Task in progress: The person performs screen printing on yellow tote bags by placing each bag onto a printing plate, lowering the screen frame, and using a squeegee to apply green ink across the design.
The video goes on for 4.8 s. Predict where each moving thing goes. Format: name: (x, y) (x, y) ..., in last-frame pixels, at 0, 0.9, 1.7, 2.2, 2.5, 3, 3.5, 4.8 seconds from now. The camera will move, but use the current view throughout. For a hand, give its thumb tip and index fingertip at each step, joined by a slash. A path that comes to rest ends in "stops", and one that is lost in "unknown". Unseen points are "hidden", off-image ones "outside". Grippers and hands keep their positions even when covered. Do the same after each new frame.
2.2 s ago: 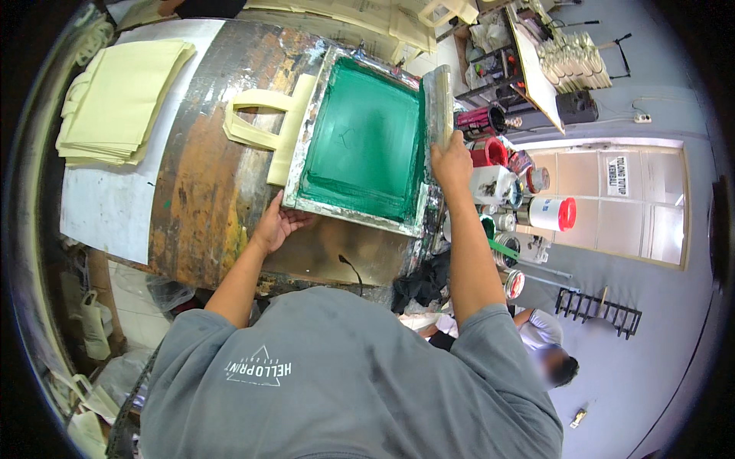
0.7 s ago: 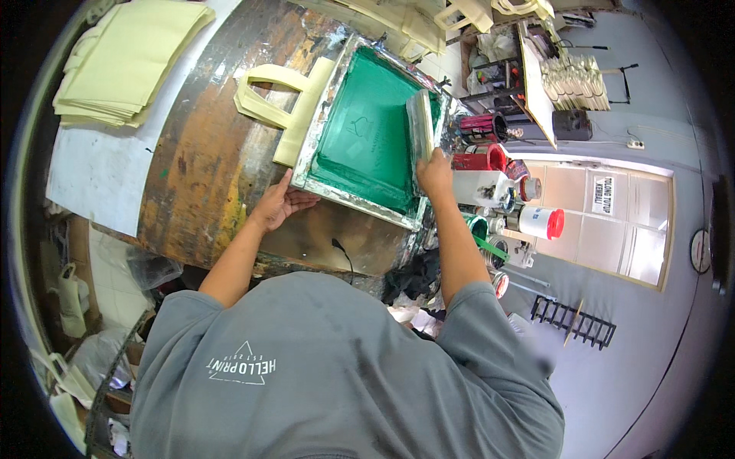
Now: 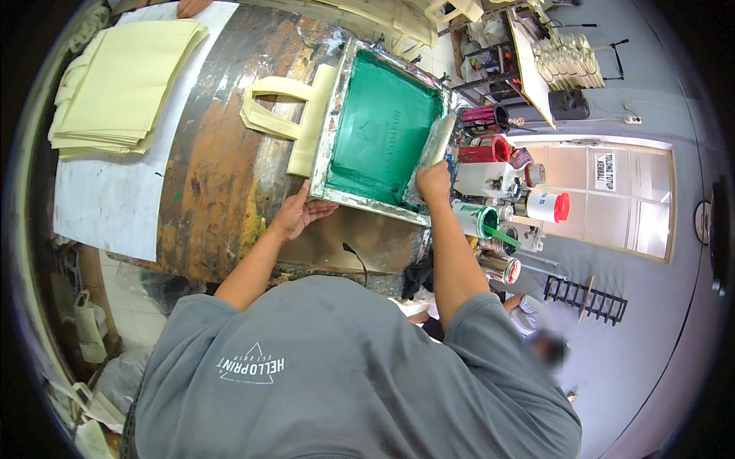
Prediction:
wooden squeegee: (432, 155) (406, 131) (372, 175) (373, 159) (384, 93) (389, 80) (385, 102) (415, 143)
screen frame with green ink: (381, 132) (381, 133) (377, 133) (375, 134) (367, 139) (393, 136) (393, 136) (411, 113)
left hand: (305, 181)/(329, 190) (302, 178)/(325, 185) (289, 180)/(314, 186) (287, 186)/(312, 190) (279, 189)/(305, 194) (381, 97)/(371, 83) (383, 104)/(361, 87) (362, 170)/(331, 126)
right hand: (423, 167)/(437, 167) (415, 166)/(428, 155) (404, 191)/(401, 175) (397, 177)/(401, 156) (402, 113)/(409, 93) (410, 96)/(411, 82) (407, 115)/(407, 107) (437, 164)/(459, 152)

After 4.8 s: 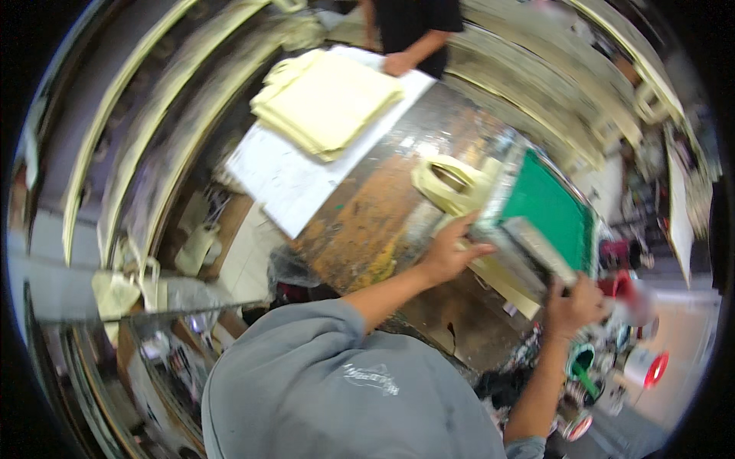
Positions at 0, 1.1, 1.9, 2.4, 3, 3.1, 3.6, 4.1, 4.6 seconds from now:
wooden squeegee: (542, 252) (619, 197) (609, 168) (607, 169) (519, 251) (507, 266) (521, 227) (545, 182) (523, 231)
screen frame with green ink: (542, 218) (582, 199) (582, 188) (588, 199) (532, 239) (527, 239) (518, 242) (526, 244) (526, 244)
yellow tote bag: (465, 195) (524, 220) (428, 140) (428, 140) hidden hidden hidden hidden hidden
yellow tote bag: hidden (498, 263) (517, 240) (510, 241) (471, 192) stops
left hand: (487, 256)/(477, 209) (498, 196)/(495, 192) (481, 299)/(497, 266) (485, 325)/(506, 293) (432, 226)/(459, 252) (433, 232)/(455, 252) (427, 238)/(445, 259) (540, 199)/(537, 171) (518, 236)/(506, 215)
right hand: (554, 279)/(577, 273) (637, 213)/(643, 228) (627, 188)/(638, 207) (628, 184)/(635, 209) (527, 287)/(547, 270) (517, 296)/(536, 280) (533, 253)/(542, 238) (558, 204)/(565, 189) (529, 253)/(540, 237)

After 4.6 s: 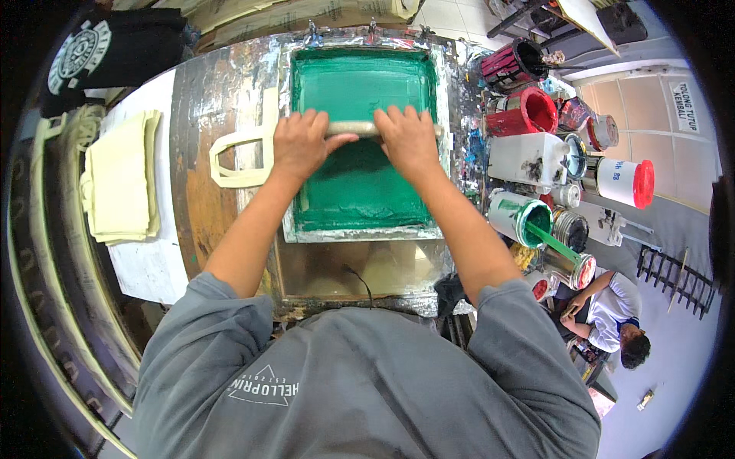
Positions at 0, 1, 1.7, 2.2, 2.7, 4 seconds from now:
wooden squeegee: (354, 129) (351, 180) (300, 26) (337, 46) (329, 49) (368, 74)
screen frame with green ink: (363, 143) (360, 151) (322, 103) (323, 101) (319, 105) (332, 134)
yellow tote bag: (258, 149) (258, 149) (332, 140) (139, 205) (23, 221) hidden
left hand: (351, 140)/(318, 132) (282, 218)/(250, 184) (269, 157)/(258, 153) (126, 228)/(114, 230) (322, 323)/(317, 320) (326, 318)/(322, 311)
right hand: (384, 141)/(380, 119) (376, 197)/(417, 175) (378, 15)/(456, 26) (401, 49)/(467, 55) (400, 49)/(462, 53) (431, 105)/(475, 96)

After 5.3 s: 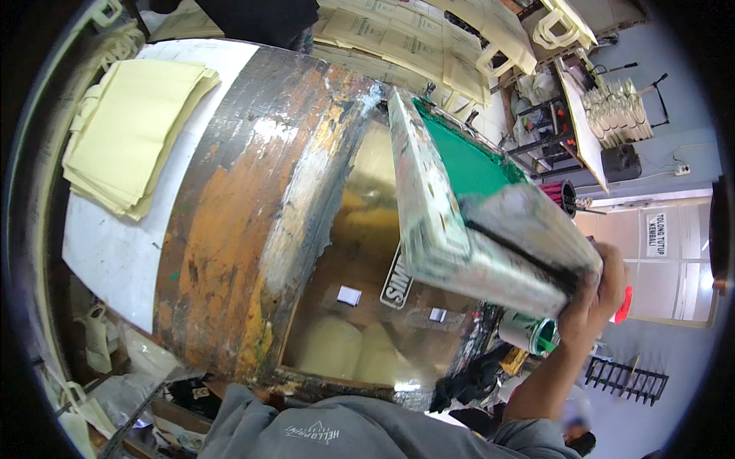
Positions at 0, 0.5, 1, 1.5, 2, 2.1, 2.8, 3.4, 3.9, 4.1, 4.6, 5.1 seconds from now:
wooden squeegee: (537, 227) (525, 220) (533, 221) (534, 218) (517, 215) (501, 212) (528, 205) (544, 183) (576, 218) (572, 199) (553, 208) (537, 215)
screen frame with green ink: (471, 207) (474, 215) (481, 213) (459, 225) (469, 206) (461, 197) (479, 199) (490, 187) (534, 234) (526, 214) (505, 191) (483, 216)
yellow tote bag: hidden hidden hidden hidden hidden hidden (136, 113) (135, 110) (374, 213) (399, 226) (410, 230) (418, 242)
left hand: (270, 381)/(270, 368) (260, 377)/(251, 369) (251, 378)/(239, 361) (258, 402)/(246, 390) (248, 398)/(236, 386) (237, 401)/(234, 393) (162, 158)/(143, 142) (166, 140)/(163, 137) (438, 274)/(438, 271) (463, 298)/(466, 280) (417, 343)/(425, 292) (419, 327)/(411, 276)
right hand: (586, 268)/(589, 253) (564, 256)/(578, 254) (556, 254)/(568, 245) (570, 256)/(586, 247) (540, 253)/(559, 238) (540, 252)/(561, 234) (573, 248)/(585, 242) (580, 227)/(584, 217) (607, 234)/(591, 230) (609, 223)/(592, 233) (602, 225)/(589, 232) (559, 258)/(570, 244)

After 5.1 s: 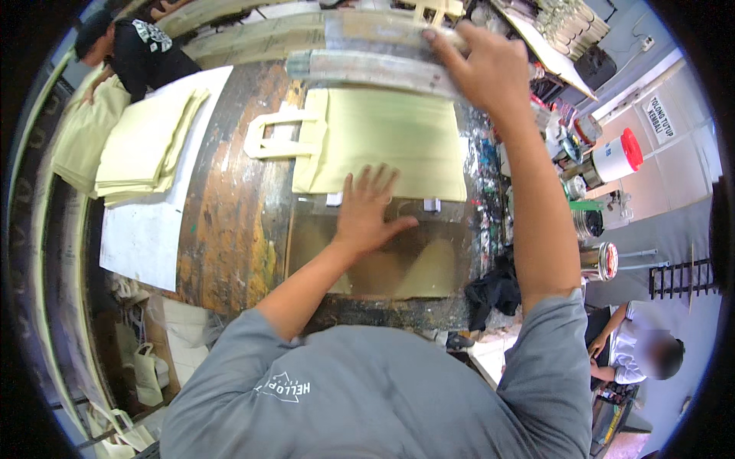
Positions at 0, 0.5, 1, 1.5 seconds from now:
wooden squeegee: (390, 31) (386, 142) (378, 146) (385, 70)
screen frame with green ink: (385, 71) (390, 134) (385, 134) (398, 126)
yellow tote bag: (379, 143) (298, 136) stops
left hand: (406, 211)/(379, 166) (339, 212)/(303, 175) (341, 225)/(301, 183) (349, 155)/(320, 105)
right hand: (424, 40)/(458, 47) (423, 167)/(430, 137) (411, 159)/(416, 140) (410, 85)/(408, 62)

